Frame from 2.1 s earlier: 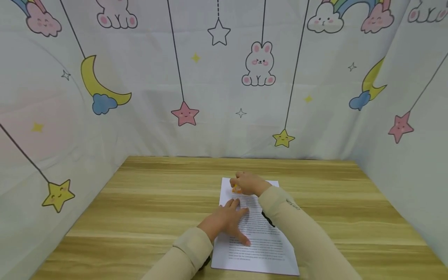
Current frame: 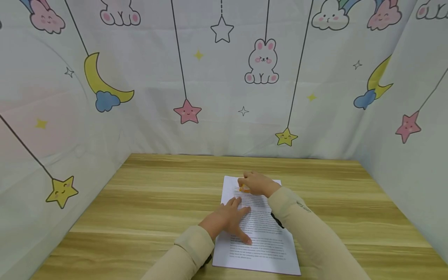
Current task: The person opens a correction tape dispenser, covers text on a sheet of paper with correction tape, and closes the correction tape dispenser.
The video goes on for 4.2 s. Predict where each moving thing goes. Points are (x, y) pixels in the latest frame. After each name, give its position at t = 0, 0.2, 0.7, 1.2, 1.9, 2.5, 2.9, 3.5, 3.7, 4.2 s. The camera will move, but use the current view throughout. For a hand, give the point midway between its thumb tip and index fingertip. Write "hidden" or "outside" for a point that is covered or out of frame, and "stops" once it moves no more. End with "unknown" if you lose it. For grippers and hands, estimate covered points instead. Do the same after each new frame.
orange correction tape dispenser: (244, 187) (246, 187) (248, 188) (250, 188) (260, 184) (268, 184) (275, 185) (271, 188) stops
right hand: (240, 188) (241, 188) (243, 188) (245, 188) (257, 181) (265, 181) (270, 182) (266, 185) stops

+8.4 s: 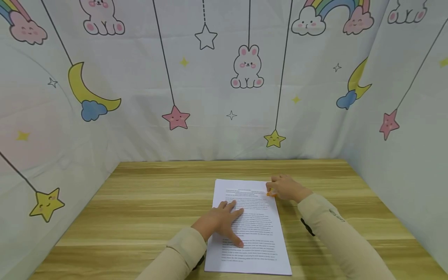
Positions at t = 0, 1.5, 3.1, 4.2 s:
orange correction tape dispenser: (272, 191) (257, 190) (249, 193) (249, 192)
right hand: (267, 192) (254, 187) (244, 190) (243, 192)

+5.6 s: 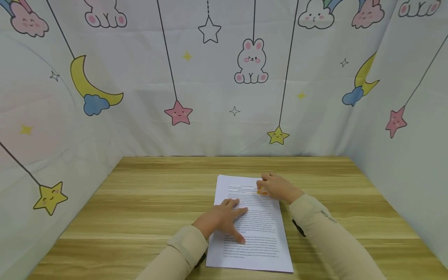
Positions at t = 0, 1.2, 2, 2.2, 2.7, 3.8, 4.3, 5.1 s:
orange correction tape dispenser: (263, 191) (270, 188) (271, 191) (269, 193) (264, 193) (241, 192) (237, 192) (235, 192)
right hand: (257, 189) (267, 185) (268, 189) (266, 190) (261, 190) (237, 189) (233, 189) (228, 193)

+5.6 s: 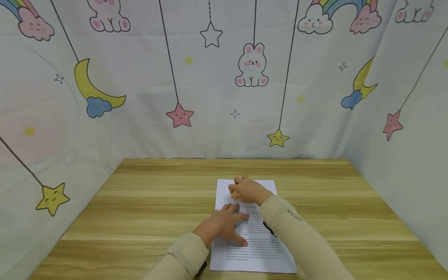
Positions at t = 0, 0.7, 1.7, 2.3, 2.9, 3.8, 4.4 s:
orange correction tape dispenser: (235, 194) (240, 194) (247, 188) (256, 187) (257, 193) (255, 195) (253, 196)
right hand: (230, 194) (234, 194) (245, 186) (253, 184) (253, 189) (249, 192) (248, 193)

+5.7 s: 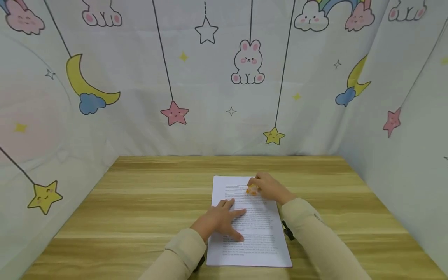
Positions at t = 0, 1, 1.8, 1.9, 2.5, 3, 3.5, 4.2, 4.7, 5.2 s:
orange correction tape dispenser: (253, 191) (252, 192) (252, 194) (253, 193) (257, 193) (260, 192) (263, 192) (265, 192) (270, 184) (269, 190)
right hand: (249, 185) (247, 189) (247, 191) (248, 191) (251, 190) (255, 191) (258, 190) (259, 190) (266, 182) (265, 187)

